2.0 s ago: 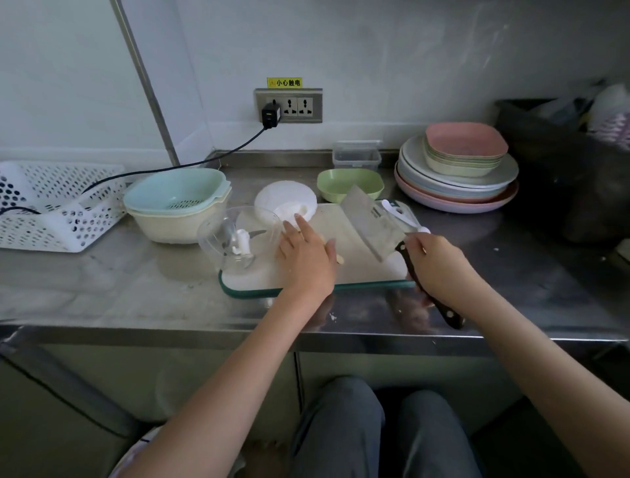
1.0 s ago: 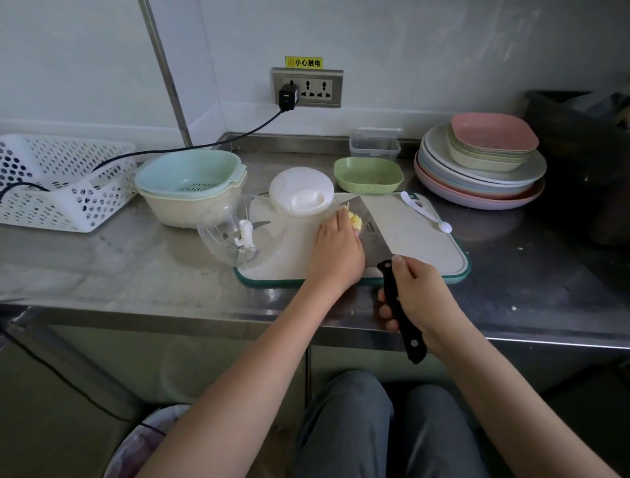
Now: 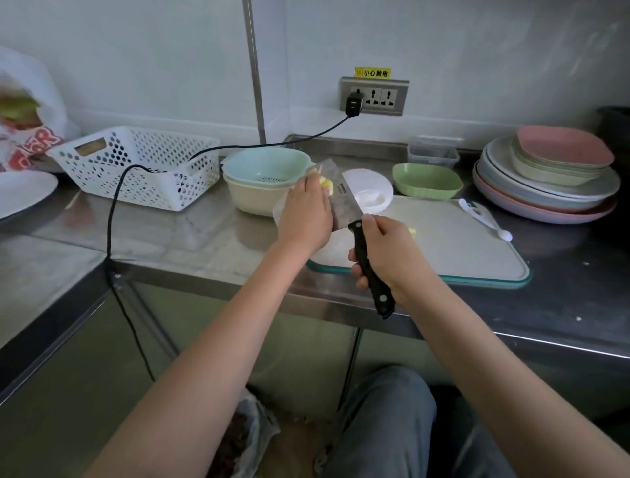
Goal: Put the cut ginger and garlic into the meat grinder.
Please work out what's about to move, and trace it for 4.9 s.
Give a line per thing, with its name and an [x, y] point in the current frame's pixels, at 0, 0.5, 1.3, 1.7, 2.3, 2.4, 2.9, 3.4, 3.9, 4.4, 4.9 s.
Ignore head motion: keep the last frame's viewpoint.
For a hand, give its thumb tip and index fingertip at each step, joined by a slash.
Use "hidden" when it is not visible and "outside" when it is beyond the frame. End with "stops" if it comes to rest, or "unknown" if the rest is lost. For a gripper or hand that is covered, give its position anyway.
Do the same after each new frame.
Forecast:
cleaver with black handle: [348, 211] [356, 217] [373, 202] [458, 212] [449, 251] [444, 256] [450, 254] [377, 203] [384, 202] [414, 199] [443, 223]
chopped ginger and garlic pieces: [326, 184] [333, 194] [333, 231] stops
left hand: [321, 187]/[316, 173] [324, 180]/[328, 162] [309, 193]/[314, 213] [318, 202]/[326, 183] [412, 251]/[389, 208] [415, 247]/[391, 208] [423, 230]/[413, 207] [351, 180]/[342, 158] [335, 178]/[335, 177] [322, 174]/[314, 198] [343, 187]/[343, 184]
right hand: [369, 216]/[348, 227] [377, 218]/[357, 224] [399, 208]/[378, 211] [485, 218]/[463, 218] [476, 256]/[457, 268] [470, 262]/[451, 275] [472, 259]/[450, 273] [398, 204]/[379, 220] [409, 205]/[394, 223] [442, 203]/[422, 213] [469, 231]/[450, 235]

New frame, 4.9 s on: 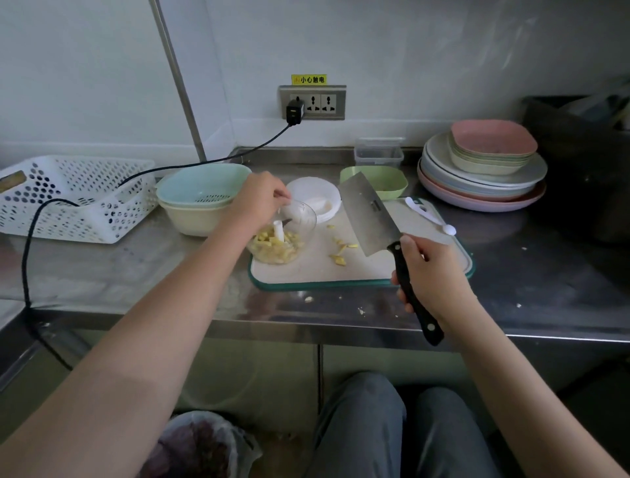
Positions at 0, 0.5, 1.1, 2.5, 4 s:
cleaver with black handle: [380, 229] [376, 236] [401, 249] [390, 276] [348, 217]
left hand: [286, 199]/[287, 196] [288, 220]/[282, 208] [281, 208]/[289, 196] [338, 247]/[340, 241] [259, 221]/[273, 203]
right hand: [405, 234]/[388, 240] [400, 239]/[383, 242] [421, 247]/[402, 249] [404, 276]/[391, 296] [382, 216]/[368, 219]

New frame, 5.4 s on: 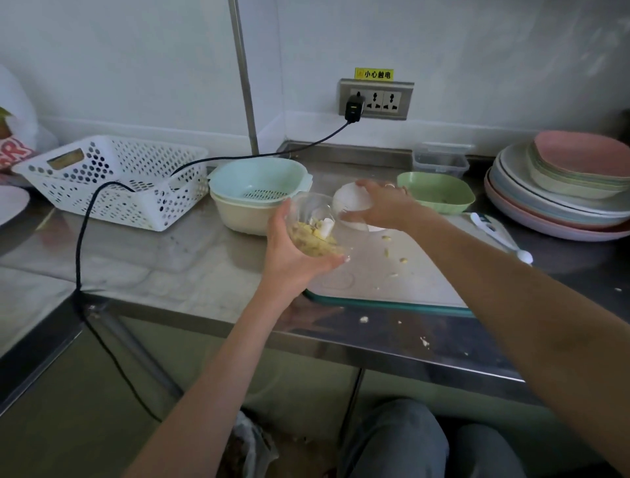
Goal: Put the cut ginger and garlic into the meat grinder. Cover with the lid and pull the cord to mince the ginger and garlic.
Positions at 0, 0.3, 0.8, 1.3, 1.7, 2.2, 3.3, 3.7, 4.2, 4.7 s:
clear plastic chopper bowl: [317, 230] [329, 232] [331, 245] [325, 255] [339, 255] [368, 225] [419, 255] [416, 268] [414, 248] [392, 248]
round white chopper lid: [354, 204] [358, 200] [346, 211] [338, 220] [334, 221] [380, 190] [427, 213] [441, 232] [427, 217] [413, 208]
chopped ginger and garlic pieces: [313, 239] [322, 242] [328, 246] [321, 255] [341, 244] [369, 229] [421, 263] [423, 275] [421, 259] [393, 254]
left hand: [346, 256]/[290, 196] [352, 262]/[296, 201] [352, 272]/[311, 202] [355, 272]/[318, 212] [355, 265]/[313, 212] [398, 238]/[357, 181] [387, 195]/[434, 206] [404, 192]/[454, 211] [384, 194]/[427, 200] [365, 193]/[394, 197]
right hand: [341, 216]/[358, 180] [346, 219]/[359, 180] [337, 251]/[330, 186] [328, 253]/[316, 203] [312, 241]/[317, 195] [359, 198]/[375, 153] [391, 230]/[383, 169] [421, 264]/[388, 188] [398, 208]/[383, 179] [381, 232]/[389, 156]

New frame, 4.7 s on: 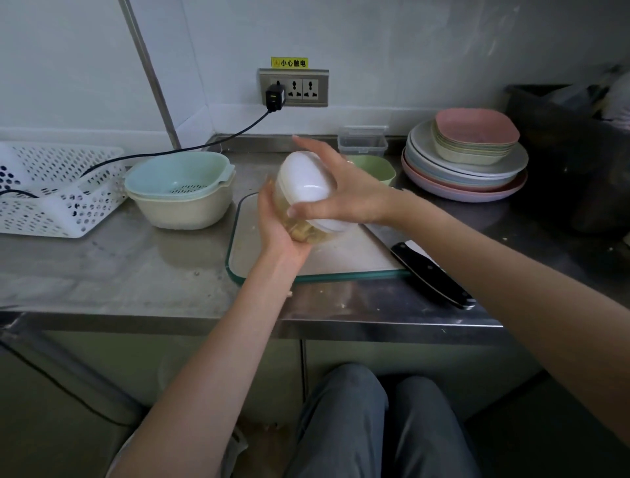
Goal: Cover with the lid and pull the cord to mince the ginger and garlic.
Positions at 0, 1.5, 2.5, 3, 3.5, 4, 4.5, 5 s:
clear plastic chopper bowl: [305, 225] [320, 244] [324, 238] [322, 241] [326, 238] [330, 241] [316, 242] [298, 238]
round white chopper lid: [312, 184] [333, 209] [334, 209] [334, 210] [334, 208] [338, 212] [324, 212] [305, 208]
chopped ginger and garlic pieces: [302, 230] [329, 249] stops
white pull-cord ring handle: hidden [343, 229] hidden hidden hidden [451, 289] [389, 234] [347, 231]
left hand: [278, 176]/[308, 178] [349, 197]/[359, 196] [357, 204]/[351, 186] [359, 204]/[353, 183] [355, 204]/[351, 181] [360, 205]/[356, 183] [346, 205]/[342, 183] [325, 201]/[323, 180]
right hand: [286, 210]/[292, 138] [329, 233]/[342, 227] [366, 230]/[390, 250] [349, 230]/[378, 253] [390, 243]/[421, 266] [431, 239]/[450, 277] [406, 189]/[398, 233] [383, 192]/[345, 238]

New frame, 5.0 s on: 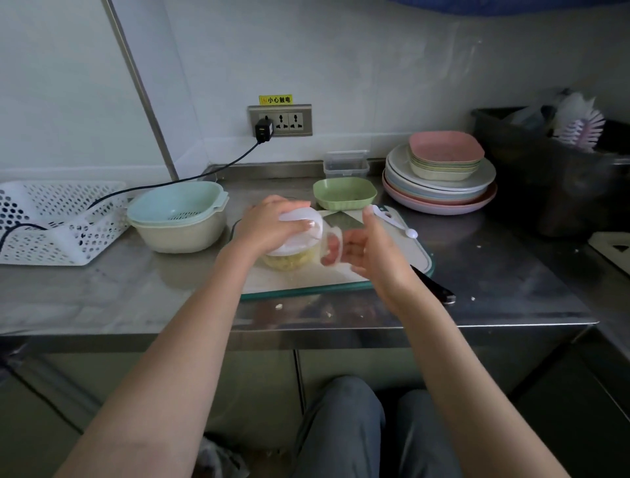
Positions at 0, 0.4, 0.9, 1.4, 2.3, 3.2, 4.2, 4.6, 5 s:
white pull-cord ring handle: [332, 246] [332, 256] [406, 267] [386, 264] [312, 267] [377, 285] [331, 250] [325, 261] [325, 262]
right hand: [362, 209]/[331, 253] [362, 212]/[330, 257] [436, 213]/[413, 250] [423, 203]/[390, 254] [340, 233]/[308, 279] [409, 231]/[379, 265] [377, 219]/[327, 256] [368, 229]/[323, 266] [372, 231]/[325, 267]

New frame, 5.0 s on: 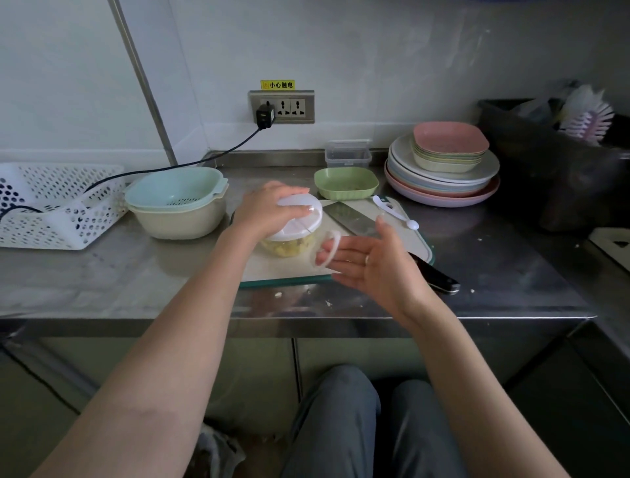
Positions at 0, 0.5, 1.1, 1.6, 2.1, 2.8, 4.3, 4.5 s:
white pull-cord ring handle: [327, 249] [350, 276] [345, 266] [330, 260] [383, 294] [320, 264] [361, 272] [351, 278]
right hand: [374, 219]/[327, 254] [400, 234]/[355, 271] [389, 244]/[346, 267] [375, 235]/[331, 266] [418, 253]/[378, 283] [368, 243]/[323, 265] [410, 259]/[368, 269] [392, 256]/[361, 268]

